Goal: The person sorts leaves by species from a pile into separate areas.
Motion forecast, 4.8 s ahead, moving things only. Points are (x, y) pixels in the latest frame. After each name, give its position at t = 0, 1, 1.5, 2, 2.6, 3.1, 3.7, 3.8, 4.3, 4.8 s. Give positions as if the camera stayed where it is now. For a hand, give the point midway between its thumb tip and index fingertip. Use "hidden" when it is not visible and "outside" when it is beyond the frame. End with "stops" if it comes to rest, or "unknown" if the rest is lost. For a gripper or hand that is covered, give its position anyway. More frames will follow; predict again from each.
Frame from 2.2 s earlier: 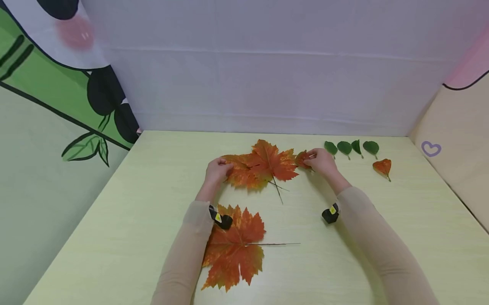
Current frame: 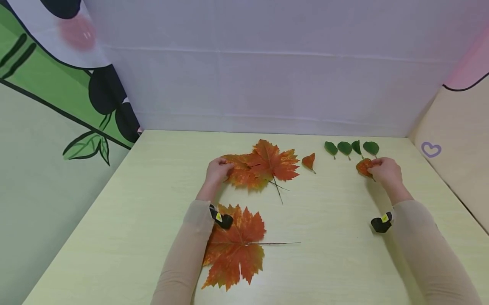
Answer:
small narrow orange leaf: (309, 161) (309, 161) (308, 161) (312, 162) (335, 164) (350, 167) stops
right hand: (363, 166) (317, 157) (304, 161) (309, 161) (330, 162) (345, 164) (348, 165) (345, 164) (306, 160) (285, 160)

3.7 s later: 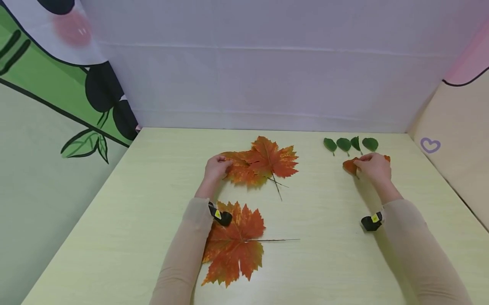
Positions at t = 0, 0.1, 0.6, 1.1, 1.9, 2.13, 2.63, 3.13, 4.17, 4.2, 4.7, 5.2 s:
orange-yellow maple leaf: (245, 170) (245, 170) (245, 170) (245, 170) (245, 171) (246, 173) (242, 167) (223, 158) (177, 153) stops
left hand: (224, 160) (224, 160) (224, 160) (224, 161) (225, 160) (226, 161) (221, 157) (201, 147) (157, 141) (157, 141) (156, 139) (154, 138)
right hand: (347, 162) (344, 161) (306, 157) (284, 157) (279, 158) (278, 157) (280, 160) (286, 160) stops

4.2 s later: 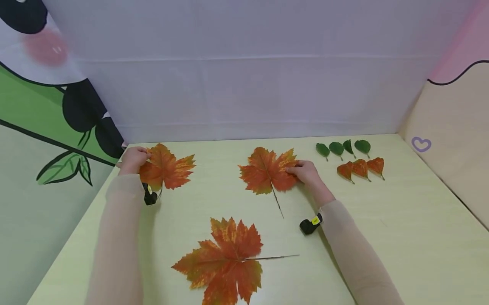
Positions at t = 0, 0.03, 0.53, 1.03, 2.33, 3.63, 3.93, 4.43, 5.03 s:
long-stemmed orange-green maple leaf: (224, 262) (224, 262) (224, 262) (224, 262) (224, 262) (220, 237) (226, 233) stops
left hand: (144, 156) (144, 156) (143, 154) (140, 153) (181, 236) (179, 214) (185, 212) (179, 218) (193, 255)

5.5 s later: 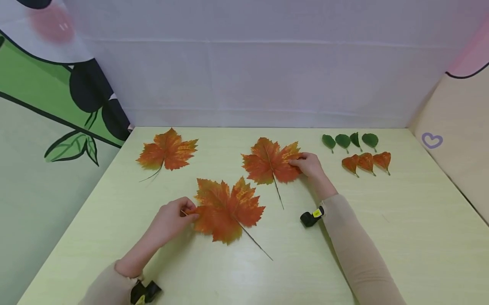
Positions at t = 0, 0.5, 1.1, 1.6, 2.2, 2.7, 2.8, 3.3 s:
red-orange maple leaf: (271, 161) (272, 160) (273, 159) (274, 159) (275, 160) (276, 153) (279, 149) hidden
long-stemmed orange-green maple leaf: (226, 209) (221, 193) (213, 174) (211, 157) (218, 151) (219, 152) (219, 152) hidden
left hand: (191, 214) (187, 183) (185, 155) (183, 139) (191, 137) (196, 141) (196, 142) unknown
right hand: (284, 160) (284, 158) (285, 158) (287, 156) (288, 157) (288, 149) (290, 146) unknown

